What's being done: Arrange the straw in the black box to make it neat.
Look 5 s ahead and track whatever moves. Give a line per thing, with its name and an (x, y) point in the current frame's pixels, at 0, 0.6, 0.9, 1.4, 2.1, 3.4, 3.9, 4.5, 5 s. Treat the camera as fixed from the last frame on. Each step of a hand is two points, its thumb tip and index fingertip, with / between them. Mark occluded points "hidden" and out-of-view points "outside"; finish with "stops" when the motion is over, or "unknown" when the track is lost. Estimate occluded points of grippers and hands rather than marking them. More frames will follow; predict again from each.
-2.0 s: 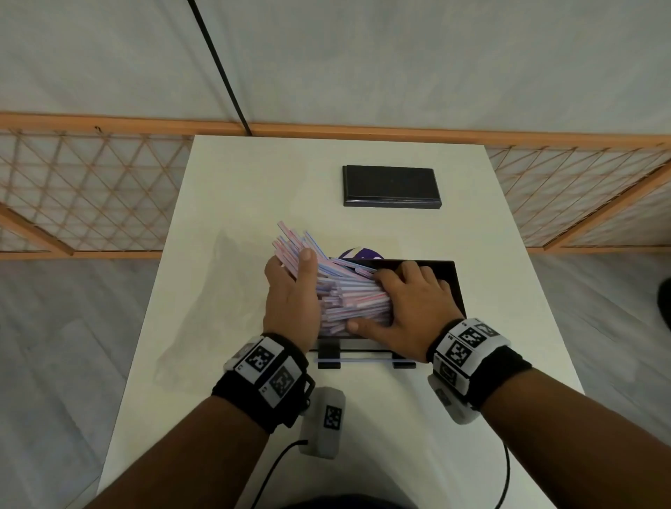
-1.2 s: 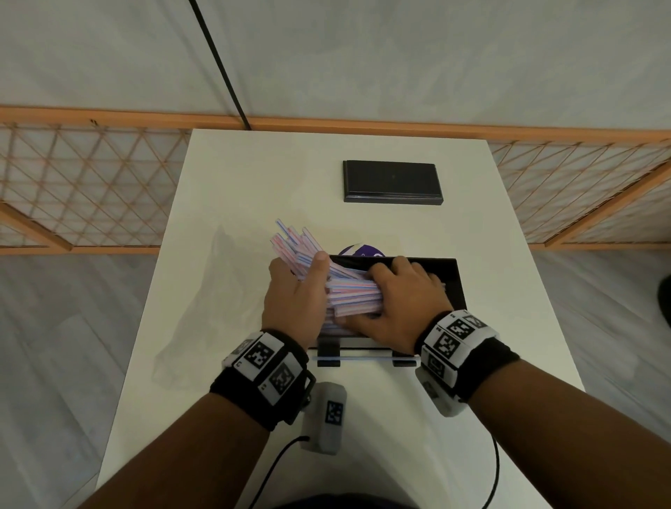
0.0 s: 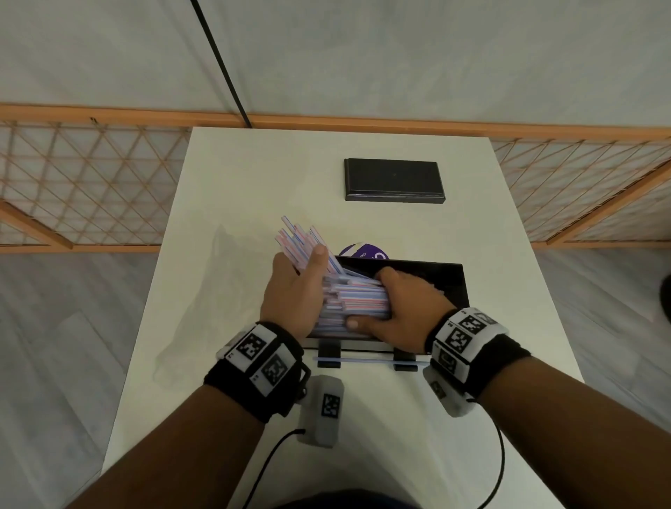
left hand: (323, 234)/(313, 252) (315, 237)/(297, 241) (329, 244)/(305, 253) (336, 242)/(308, 254) (319, 234)/(307, 224) (280, 212)/(260, 214) (283, 218)/(293, 229) (293, 227)/(297, 236) (278, 236)/(286, 236)
right hand: (347, 326)/(374, 295) (343, 328)/(365, 275) (350, 327)/(374, 301) (343, 328)/(348, 296) (352, 324)/(389, 298) (378, 311)/(390, 288) (355, 292)/(354, 268) (359, 323)/(370, 280) (341, 309)/(357, 278)

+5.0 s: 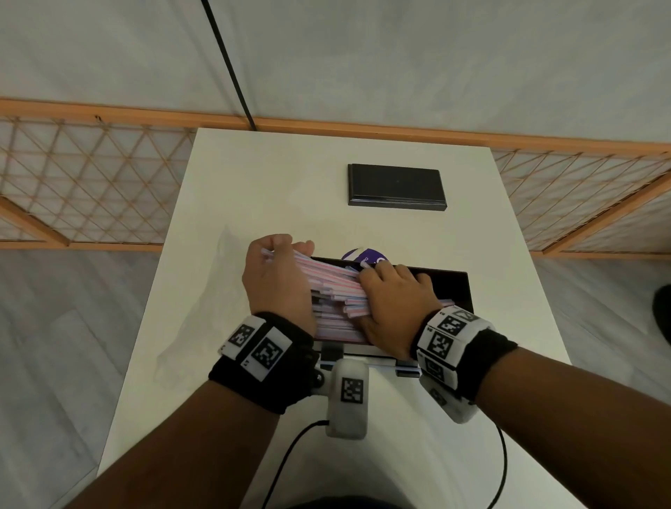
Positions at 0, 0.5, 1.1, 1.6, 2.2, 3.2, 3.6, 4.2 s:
bunch of pink and blue striped straws: (346, 297) (361, 306) (372, 309) (371, 308) (356, 305) (352, 302) (351, 302) (346, 299)
single blue striped straw: (377, 366) (377, 366) (360, 364) (357, 362) hidden hidden hidden hidden
left hand: (286, 239)/(294, 239) (295, 234)/(277, 251) (293, 236)/(277, 249) (276, 245)/(282, 251) (290, 240)/(281, 247) (294, 250)/(287, 258) (298, 246)/(283, 253) (283, 254)/(300, 255)
right hand: (346, 313)/(361, 282) (408, 338)/(429, 333) (386, 374)/(381, 371) (410, 405)/(406, 403) (368, 330)/(382, 304) (369, 319)/(382, 303) (363, 319)/(375, 292) (345, 326)/(359, 295)

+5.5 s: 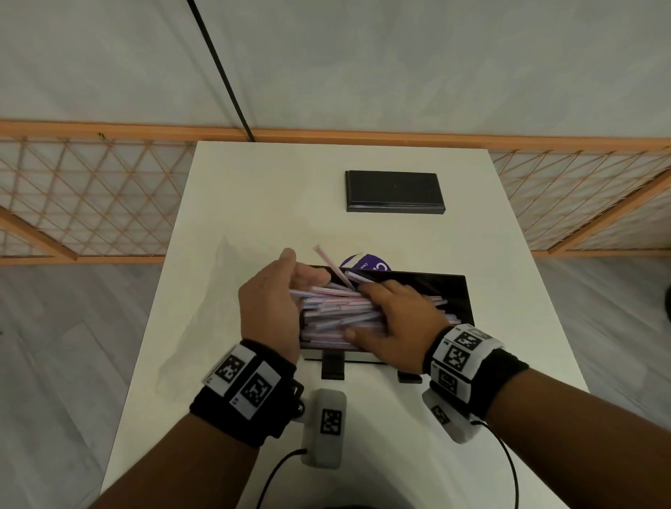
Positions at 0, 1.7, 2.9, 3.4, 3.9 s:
bunch of pink and blue striped straws: (354, 315) (406, 305) (361, 320) (372, 320) (382, 321)
left hand: (290, 251)/(322, 275) (383, 264)/(380, 272) (354, 251)/(352, 268) unknown
right hand: (347, 332)/(358, 287) (358, 350)/(358, 296) (319, 367)/(359, 304) unknown

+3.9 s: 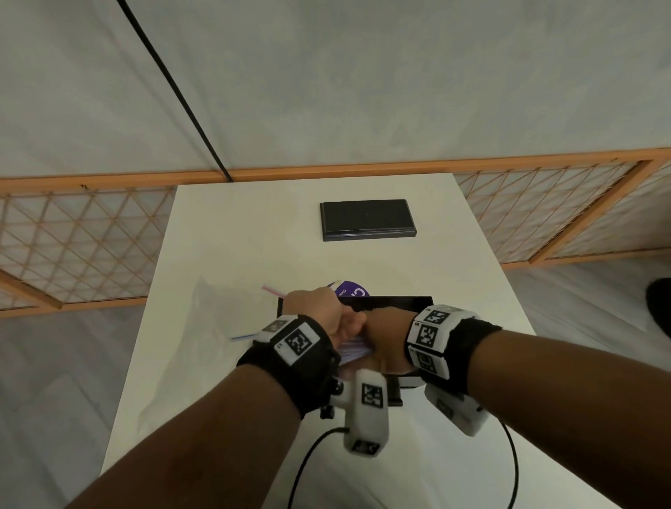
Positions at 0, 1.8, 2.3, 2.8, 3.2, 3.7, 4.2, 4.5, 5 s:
bunch of pink and blue striped straws: (356, 346) hidden hidden (347, 347) (336, 347) (345, 350) (343, 346) (340, 347) (349, 349)

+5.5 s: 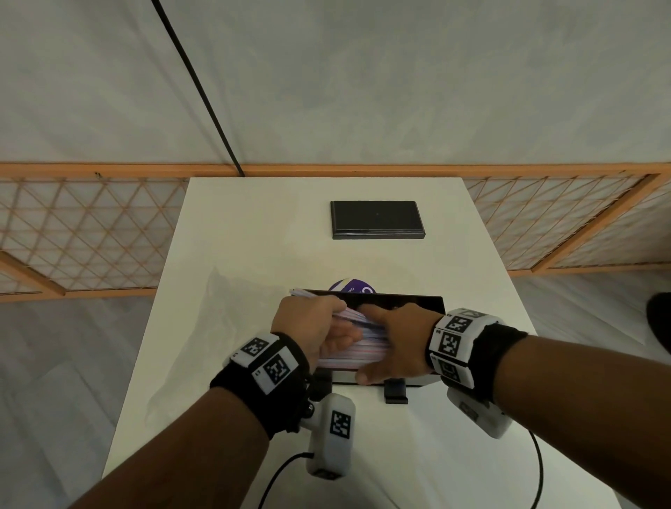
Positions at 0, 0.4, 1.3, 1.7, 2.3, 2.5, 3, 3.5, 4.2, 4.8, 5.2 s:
bunch of pink and blue striped straws: (363, 342) (349, 339) (344, 339) (347, 339) (352, 339) (352, 341) (353, 342) (365, 359) (363, 359) stops
open black box: (369, 338) (369, 338) (369, 338) (369, 338) (369, 338) (369, 338) (369, 338) (358, 353) (359, 358) stops
single pink striped straw: hidden hidden (280, 303) (320, 305) hidden hidden hidden hidden hidden hidden hidden
left hand: (343, 303)/(346, 308) (297, 266)/(290, 287) (227, 299)/(241, 302) (276, 301)/(287, 301) (344, 320)/(338, 332) (334, 341)/(338, 330) (335, 381)/(328, 286) (360, 409)/(355, 339) (359, 429)/(349, 354) (353, 412)/(345, 360) (353, 411)/(346, 367)
right hand: (355, 382)/(361, 321) (346, 372)/(361, 323) (346, 375)/(358, 321) (338, 374)/(358, 321) (336, 377)/(360, 332) (342, 388)/(353, 313) (354, 398)/(371, 323) (360, 418)/(365, 344) (369, 423)/(353, 352) (368, 420)/(366, 366) (369, 420)/(367, 369)

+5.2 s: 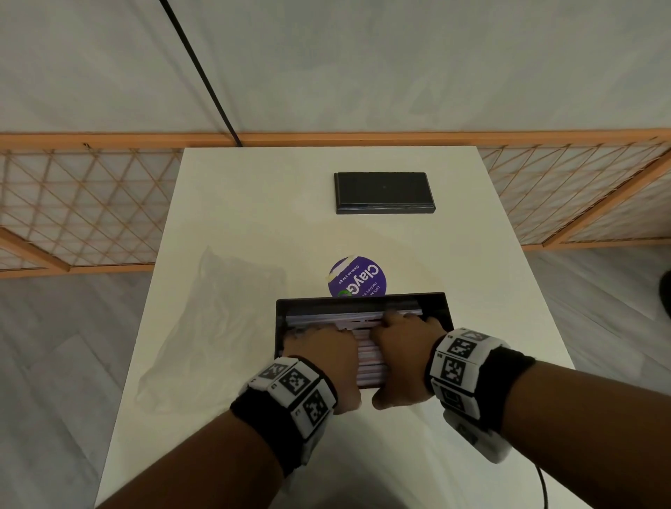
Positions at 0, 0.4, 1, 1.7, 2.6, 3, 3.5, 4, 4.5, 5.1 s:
left hand: (357, 396)/(350, 350) (359, 397)/(352, 356) (357, 397)/(348, 353) (355, 397)/(345, 348) (359, 398)/(347, 368) (355, 392)/(350, 351) (351, 392)/(348, 358) (355, 392)/(347, 360) (353, 385)/(350, 349) (351, 389)/(345, 369)
right hand: (374, 406)/(373, 352) (374, 404)/(371, 360) (373, 406)/(374, 355) (377, 402)/(386, 367) (377, 399)/(387, 370) (376, 399)/(372, 353) (375, 398)/(386, 375) (378, 395)/(384, 375) (377, 399)/(384, 377) (379, 402)/(388, 381)

